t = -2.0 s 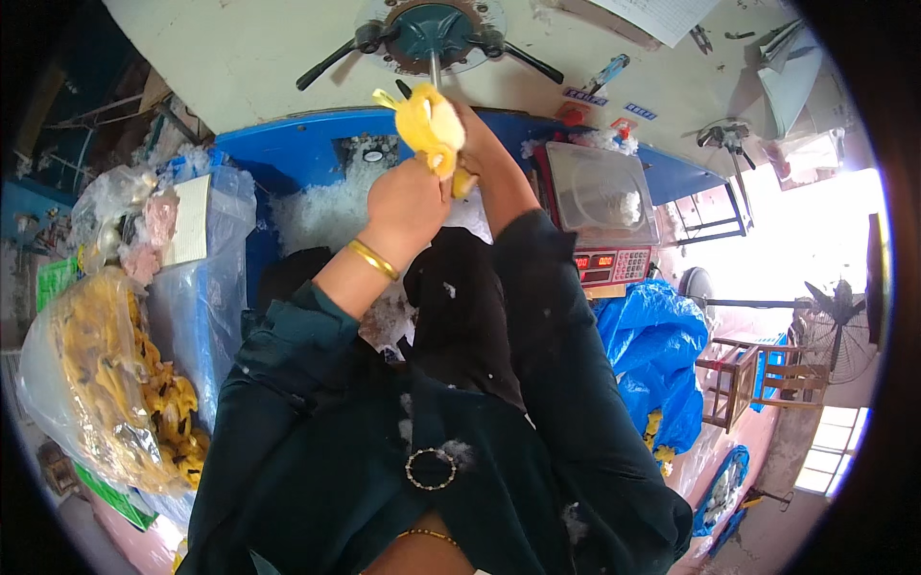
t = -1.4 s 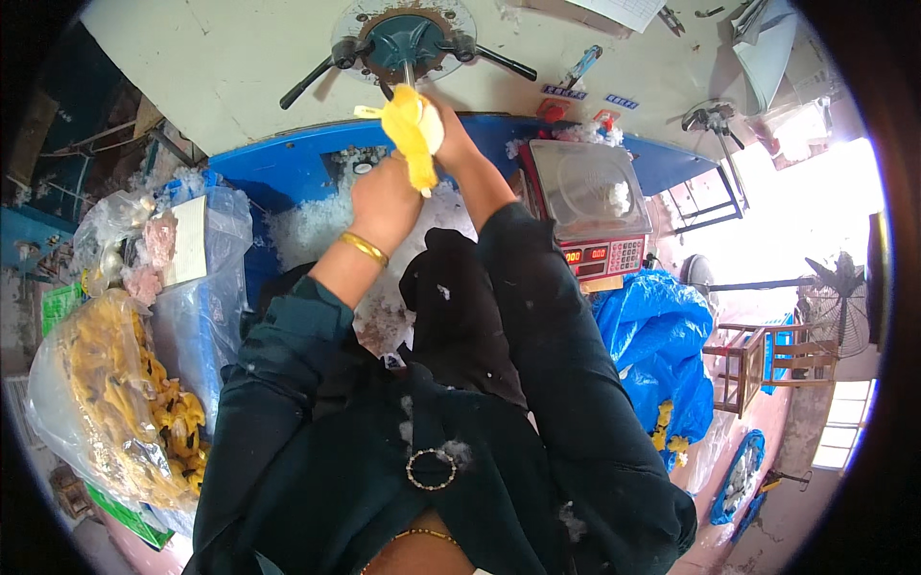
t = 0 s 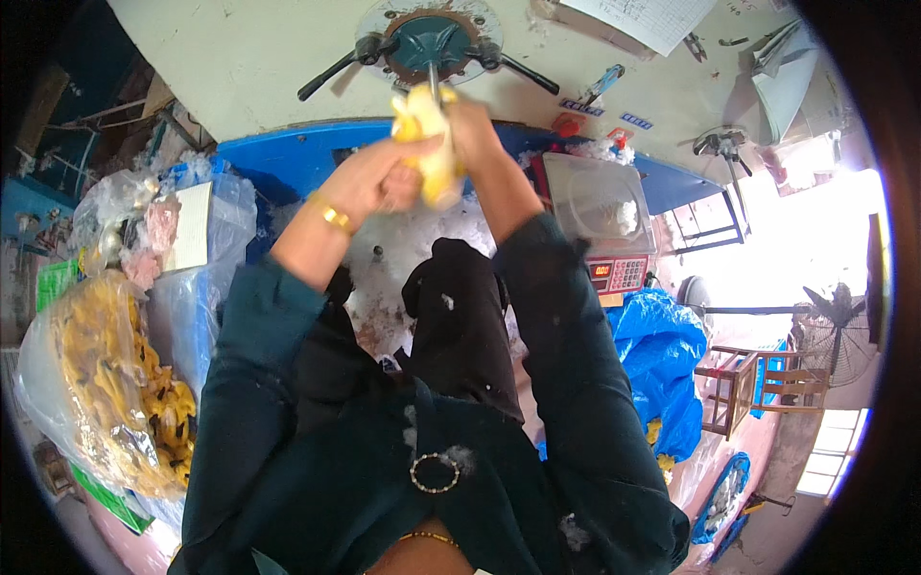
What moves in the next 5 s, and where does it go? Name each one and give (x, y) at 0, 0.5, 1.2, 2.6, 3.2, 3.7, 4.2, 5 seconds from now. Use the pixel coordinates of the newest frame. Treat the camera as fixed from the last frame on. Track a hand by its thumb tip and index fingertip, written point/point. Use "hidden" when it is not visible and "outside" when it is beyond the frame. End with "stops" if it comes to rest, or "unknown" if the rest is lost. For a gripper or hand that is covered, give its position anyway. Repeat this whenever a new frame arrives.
yellow plush toy: (427, 139) (415, 181) (429, 199) (442, 183) (437, 190) (586, 225) (585, 224) (679, 379)
left hand: (437, 126)/(431, 152) (409, 170)/(412, 192) (404, 171)/(424, 204) (436, 149)/(464, 158) (424, 150)/(463, 162) (395, 253)/(417, 268) (391, 283)/(405, 292) (301, 310)/(306, 314)
right hand: (437, 103)/(431, 109) (450, 147)/(433, 155) (472, 157)/(448, 162) (439, 137)/(422, 140) (454, 146)/(436, 151) (621, 221)/(623, 223) (617, 242)/(647, 212) (610, 316)/(611, 303)

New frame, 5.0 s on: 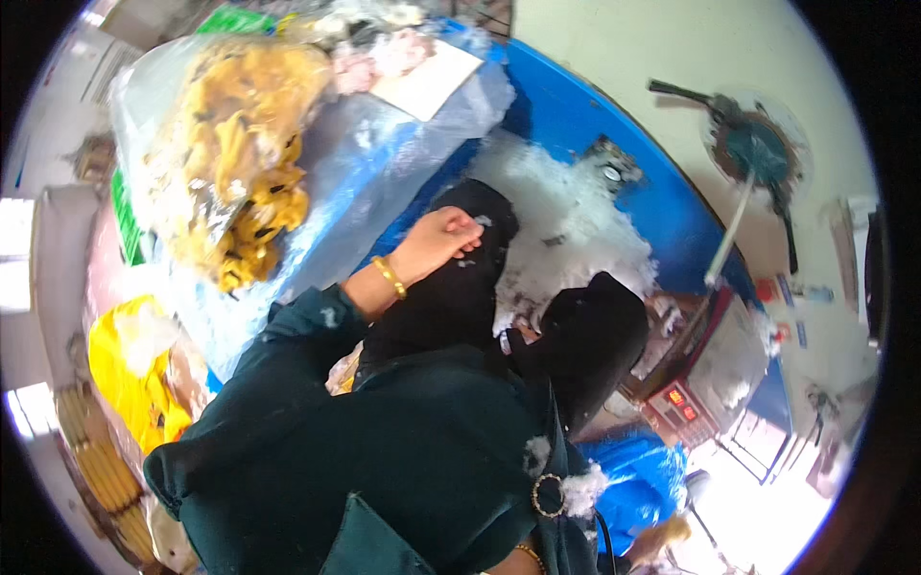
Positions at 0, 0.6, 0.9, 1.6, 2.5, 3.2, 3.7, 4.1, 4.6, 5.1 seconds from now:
yellow plush toy: (671, 532) (723, 193) (715, 199) hidden hidden hidden hidden hidden hidden hidden
yellow plush toy: hidden hidden hidden hidden (544, 228) (599, 321) (687, 269) (692, 268) (681, 241) (653, 245)
left hand: (482, 235)/(480, 240) (722, 244)/(715, 241) (716, 266)/(716, 257) (288, 218)/(278, 210) (527, 195)/(549, 196) (605, 315)/(608, 303) (673, 255)/(685, 239) (686, 228)/(706, 226) (705, 239)/(681, 216) (705, 212)/(690, 203)
right hand: (672, 443)/(680, 433) (722, 229)/(718, 237) (707, 250)/(717, 238) (700, 448)/(703, 449) (537, 286)/(563, 260) (617, 338)/(624, 330) (703, 287)/(710, 288) (702, 290)/(709, 290) (671, 251)/(686, 263) (675, 226)/(675, 247)

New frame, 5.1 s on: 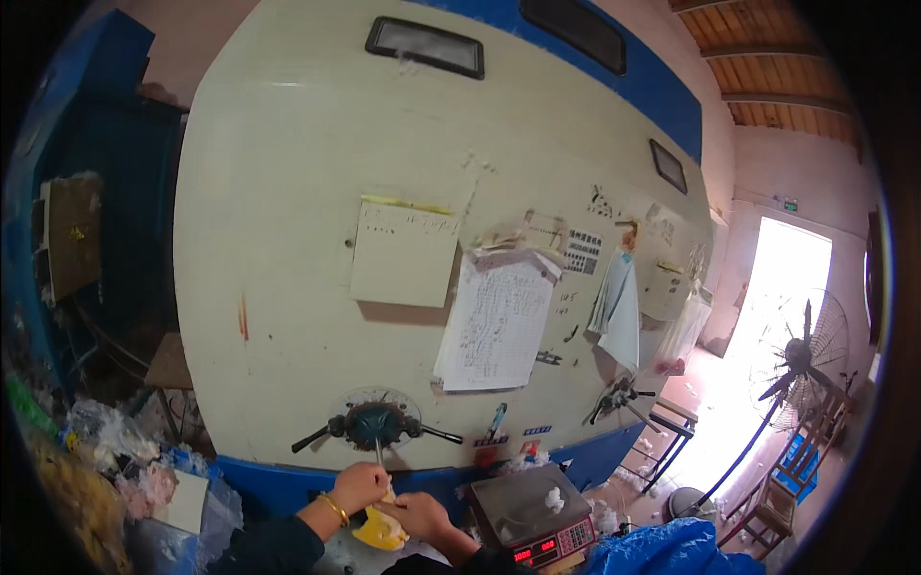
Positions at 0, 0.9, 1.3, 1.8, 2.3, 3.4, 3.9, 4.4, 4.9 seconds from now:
yellow plush toy: (381, 525) (385, 511) (385, 515) (389, 512) (376, 526) (383, 565) (392, 549) (390, 505) (388, 505)
left hand: (391, 481)/(382, 485) (401, 496)/(377, 501) (402, 493)/(377, 503) (403, 499)/(382, 504) (409, 498)/(377, 507) (391, 558)/(388, 552) (396, 550)/(399, 540) (383, 512)/(375, 503) (390, 515)/(377, 506)
right hand: (375, 506)/(396, 513) (409, 500)/(408, 492) (371, 524)/(400, 522) (375, 516)/(402, 509) (397, 504)/(401, 511) (407, 565)/(397, 548) (407, 542)/(402, 526) (403, 504)/(399, 493) (416, 516)/(426, 513)

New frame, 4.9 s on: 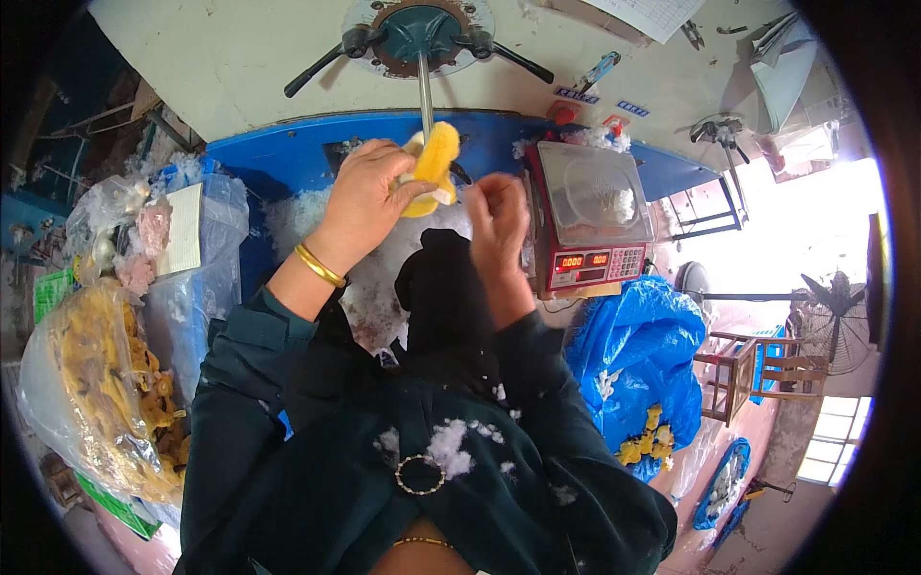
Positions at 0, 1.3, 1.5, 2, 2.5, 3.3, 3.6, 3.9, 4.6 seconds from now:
yellow plush toy: (427, 170) (419, 183) (420, 184) (426, 170) (418, 132) (420, 165) (416, 121) (413, 170) (421, 182)
left hand: (429, 188)/(410, 171) (405, 221)/(397, 194) (409, 234)/(395, 203) (431, 181)/(433, 200) (420, 179)/(410, 156) (434, 200)/(437, 192) (428, 124)/(430, 131) (413, 177)/(413, 183) (410, 184)/(416, 182)
right hand: (465, 188)/(480, 184) (465, 153)/(438, 160) (427, 181)/(431, 181) (431, 127)/(408, 130) (420, 106)/(406, 104) (435, 120)/(430, 126) (435, 72)/(434, 84) (440, 123)/(434, 130) (452, 132)/(437, 138)

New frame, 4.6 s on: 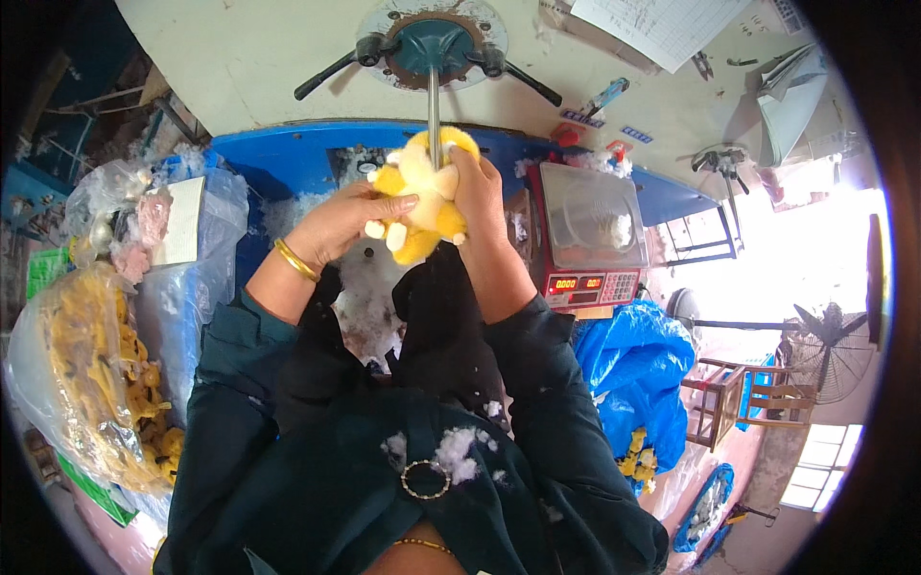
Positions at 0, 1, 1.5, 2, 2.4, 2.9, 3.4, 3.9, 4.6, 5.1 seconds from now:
yellow plush toy: (423, 196) (428, 190) (425, 197) (424, 200) (422, 201) (419, 245) (442, 256) (572, 231) (580, 209) (593, 214)
left hand: (412, 197)/(418, 196) (431, 159)/(456, 170) (430, 166)/(453, 176) (427, 167)/(448, 169) (426, 164)/(447, 167) (421, 221)/(441, 214) (432, 239)/(424, 220) (438, 279)/(437, 259) (442, 307)/(439, 286) (391, 303)/(391, 295)
right hand: (457, 147)/(442, 152) (410, 152)/(416, 146) (412, 157)/(416, 146) (420, 157)/(423, 150) (419, 157)/(427, 152) (446, 195)/(449, 195) (435, 254)/(455, 219) (595, 230)/(604, 240) (591, 238)/(598, 215) (604, 283)/(615, 269)

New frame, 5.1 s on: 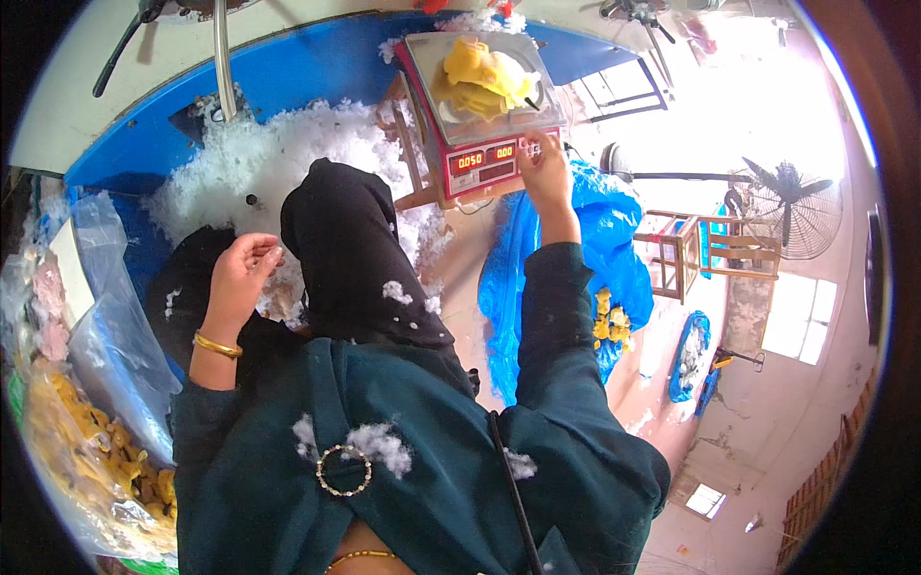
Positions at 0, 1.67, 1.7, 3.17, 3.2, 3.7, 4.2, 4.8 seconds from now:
yellow plush toy: (486, 78) (213, 85) (210, 81) (482, 89) (482, 89) (334, 168) (297, 213) (252, 186)
left hand: (276, 251)/(275, 241) (233, 98)/(252, 91) (231, 93)/(252, 88) (255, 261)/(259, 255) (256, 262)/(259, 256) (253, 255)/(236, 230) (198, 244)/(213, 190) (259, 230)/(240, 201)
right hand: (518, 151)/(528, 133) (250, 99)/(268, 85) (249, 96)/(267, 84) (525, 155)/(545, 142) (529, 153)/(549, 140) (381, 152)/(364, 137) (352, 181)/(329, 165) (293, 160)/(278, 144)

